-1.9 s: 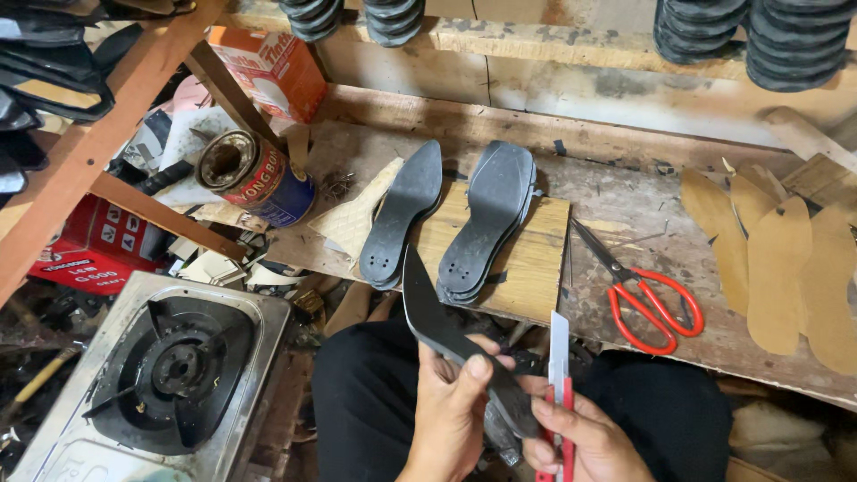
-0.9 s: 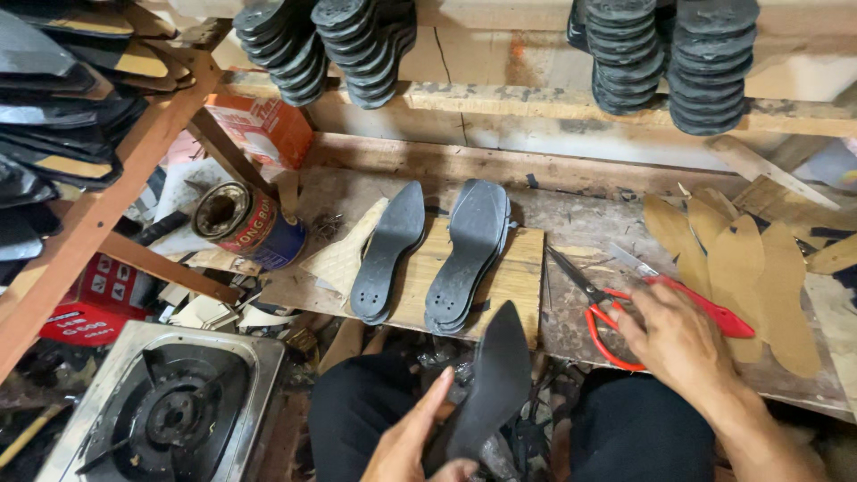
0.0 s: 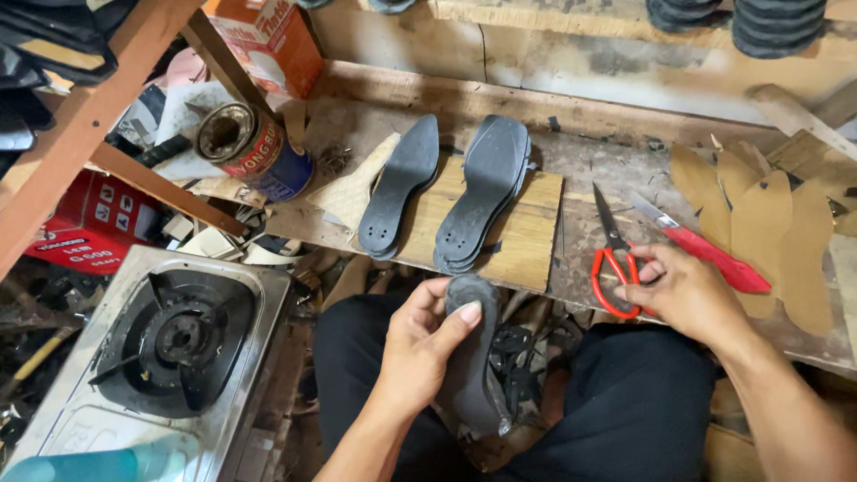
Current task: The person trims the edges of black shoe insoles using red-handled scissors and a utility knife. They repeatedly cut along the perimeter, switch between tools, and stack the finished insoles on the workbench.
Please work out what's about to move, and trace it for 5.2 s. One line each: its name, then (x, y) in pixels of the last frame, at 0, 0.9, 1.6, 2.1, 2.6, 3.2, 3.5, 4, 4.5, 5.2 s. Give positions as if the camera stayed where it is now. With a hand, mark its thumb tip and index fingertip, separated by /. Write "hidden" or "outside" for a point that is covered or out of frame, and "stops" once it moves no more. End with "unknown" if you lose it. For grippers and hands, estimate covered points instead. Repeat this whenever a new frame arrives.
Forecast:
black pointed insole: (470, 351) (482, 355) (487, 356) (431, 317) (395, 177) stops
black insole with traced outline: (483, 187) (483, 187) (483, 187) (483, 187) (483, 187) (483, 187) (483, 187) (479, 187) (452, 191) (452, 365)
red-handled scissors: (617, 257) (569, 352) (582, 365) (634, 282) (637, 256) (622, 260) (622, 259) (623, 258) (622, 260) (582, 337)
left hand: (474, 310)/(472, 290) (500, 340)/(501, 305) (501, 352)/(502, 317) (440, 304)/(436, 271) (367, 227)/(356, 213) (392, 243)/(381, 212) (439, 246)/(420, 211) (468, 238)/(456, 212) (422, 221)/(410, 206) (444, 333)/(446, 329)
right hand: (624, 294)/(637, 255) (583, 382)/(589, 326) (594, 393)/(602, 365) (613, 301)/(640, 300) (622, 278)/(643, 276) (621, 286)/(636, 277) (620, 285)/(636, 277) (620, 284)/(634, 272) (618, 282)/(630, 272) (563, 349)/(584, 321)

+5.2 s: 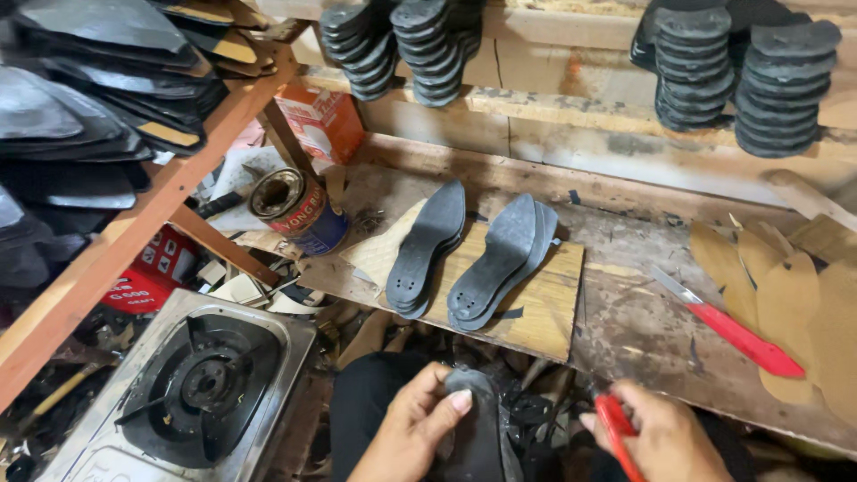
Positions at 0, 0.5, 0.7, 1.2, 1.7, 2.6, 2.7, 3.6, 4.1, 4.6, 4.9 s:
black insole with traced outline: (473, 428) (489, 442) (491, 441) (492, 439) (491, 432) (485, 441) (485, 441) (533, 459) (515, 461) (486, 441) (496, 430)
red-handled scissors: (607, 408) (571, 440) (570, 440) (572, 445) (590, 445) (577, 446) (580, 445) (587, 444) (578, 454) (572, 460) (544, 469)
left hand: (465, 394)/(466, 390) (501, 431)/(508, 401) (503, 433)/(509, 400) (505, 430)/(511, 397) (494, 421)/(501, 388) (493, 417)/(504, 391) (493, 418)/(503, 390) (531, 443)/(538, 407) (505, 427)/(493, 397) (484, 399)/(483, 379) (487, 385)/(484, 364)
right hand: (586, 420)/(608, 392) outside/(591, 422) outside/(595, 424) (593, 478)/(596, 425) (607, 481)/(611, 442) (600, 478)/(597, 431) (598, 478)/(597, 432) (566, 466)/(575, 427) outside outside outside/(530, 480)

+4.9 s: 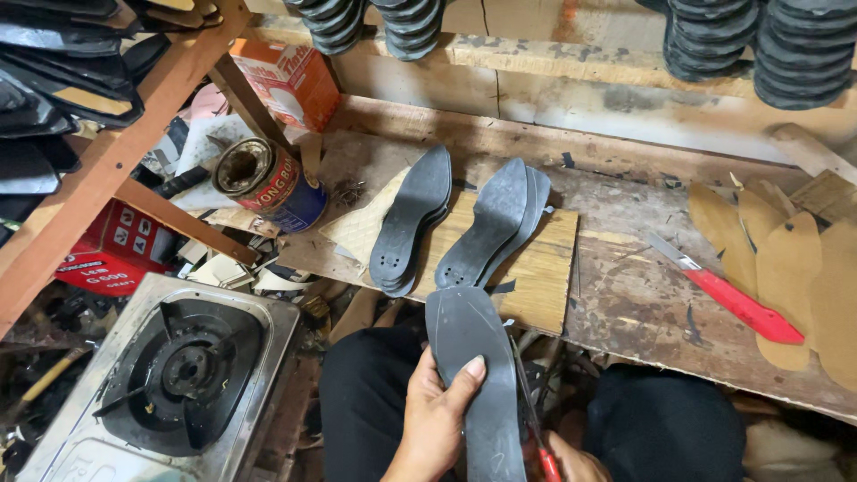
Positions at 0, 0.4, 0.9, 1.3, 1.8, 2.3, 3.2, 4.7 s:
black insole with traced outline: (487, 408) (494, 413) (499, 416) (495, 412) (495, 414) (494, 418) (489, 420) (494, 426)
red-handled scissors: (537, 435) (541, 438) (553, 443) (551, 441) (549, 440) (555, 450) stops
left hand: (477, 363)/(474, 341) (483, 367)/(477, 341) (493, 375)/(486, 346) (482, 365)/(475, 337) (483, 368)/(478, 343) (483, 371)/(476, 342) (475, 360)/(466, 338) (488, 375)/(484, 350)
right hand: (525, 456)/(523, 446) (530, 453)/(527, 434) (543, 460)/(536, 430) (548, 467)/(536, 428) (555, 472)/(538, 424) (554, 472)/(535, 430) (552, 475)/(534, 429) (558, 471)/(551, 472)

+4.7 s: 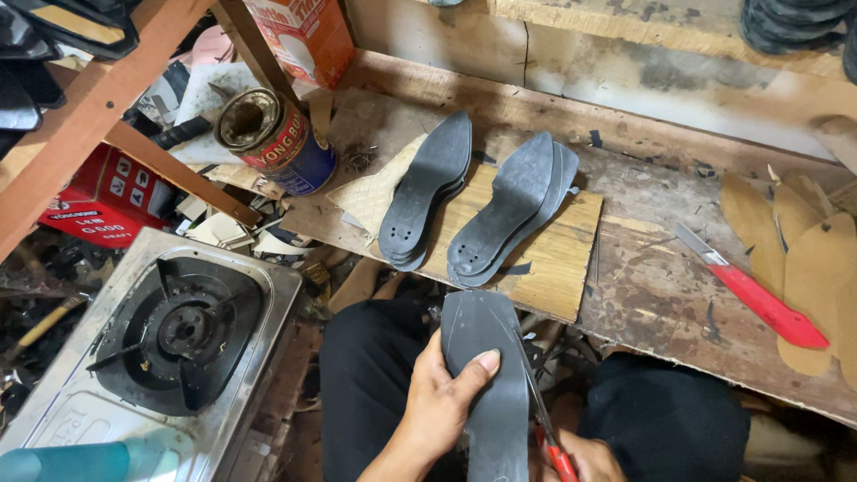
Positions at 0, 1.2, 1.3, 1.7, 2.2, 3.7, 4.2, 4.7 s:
black insole with traced outline: (495, 408) (493, 426) (493, 426) (495, 430) (492, 434) (491, 442) (489, 451) (480, 455)
left hand: (494, 357)/(490, 331) (494, 360)/(494, 338) (494, 360)/(494, 338) (497, 364)/(497, 341) (497, 374)/(498, 348) (505, 403)/(512, 363) (507, 419)/(517, 389) (495, 436)/(508, 409)
right hand: (549, 451)/(541, 451) (530, 466)/(543, 466) (531, 468)/(540, 463) (538, 468)/(545, 458) (545, 457)/(536, 459) (524, 464)/(527, 455) (534, 469)/(539, 465) (562, 465)/(567, 479)

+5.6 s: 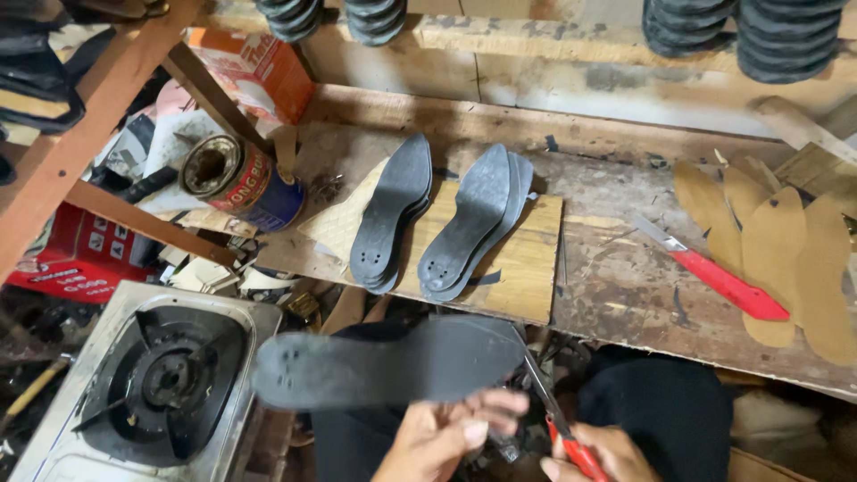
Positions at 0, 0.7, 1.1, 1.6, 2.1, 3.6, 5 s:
black insole with traced outline: (391, 367) (386, 347) (396, 347) (400, 353) (411, 356) (433, 369) (458, 381)
red-handled scissors: (560, 426) (535, 427) (546, 434) (549, 448) (551, 451) (552, 448) (552, 433)
left hand: (475, 410)/(491, 370) (471, 370)/(475, 357) (476, 376)/(482, 366) (477, 389)/(481, 384) (480, 400)/(484, 384) (471, 396)/(467, 370) (483, 403)/(478, 369)
right hand: (558, 461)/(564, 460) (524, 468)/(532, 462) (540, 477)/(555, 467) (542, 476)/(549, 471) (536, 450)/(539, 473) (552, 476)/(563, 470) (552, 449)/(560, 459)

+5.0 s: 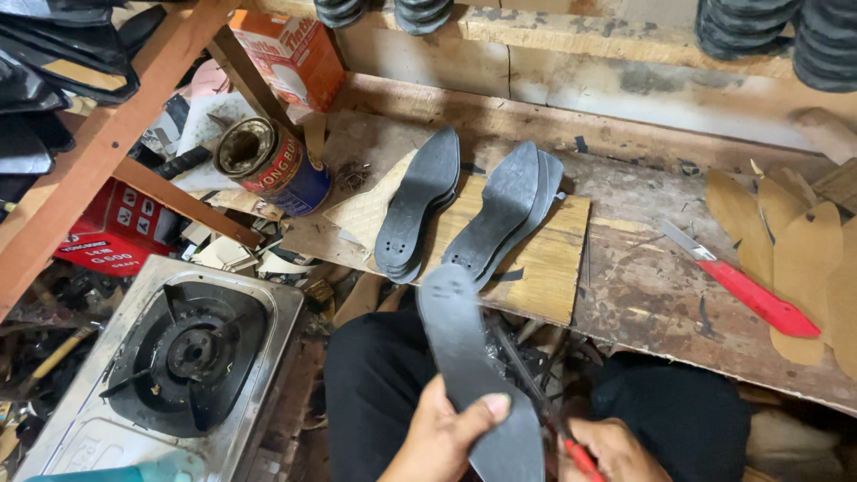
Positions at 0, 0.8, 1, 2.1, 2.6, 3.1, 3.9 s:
black insole with traced outline: (474, 374) (460, 371) (463, 372) (482, 421) (460, 374) (472, 372) (477, 380)
red-handled scissors: (562, 432) (626, 278) stops
red utility knife: (743, 284) (743, 284) (740, 282) (590, 410) (559, 437) (543, 447) (540, 447)
left hand: (497, 397)/(493, 364) (481, 389)/(482, 360) (482, 387)/(481, 357) (502, 409)/(499, 377) (472, 379)/(461, 341) (474, 366)/(475, 338) (479, 377)/(483, 344)
right hand: (561, 449)/(568, 460) (655, 285)/(683, 270) (694, 283)/(712, 265) (562, 421)/(555, 379) (555, 451)/(549, 408) (545, 461)/(537, 426) (543, 454)/(534, 421)

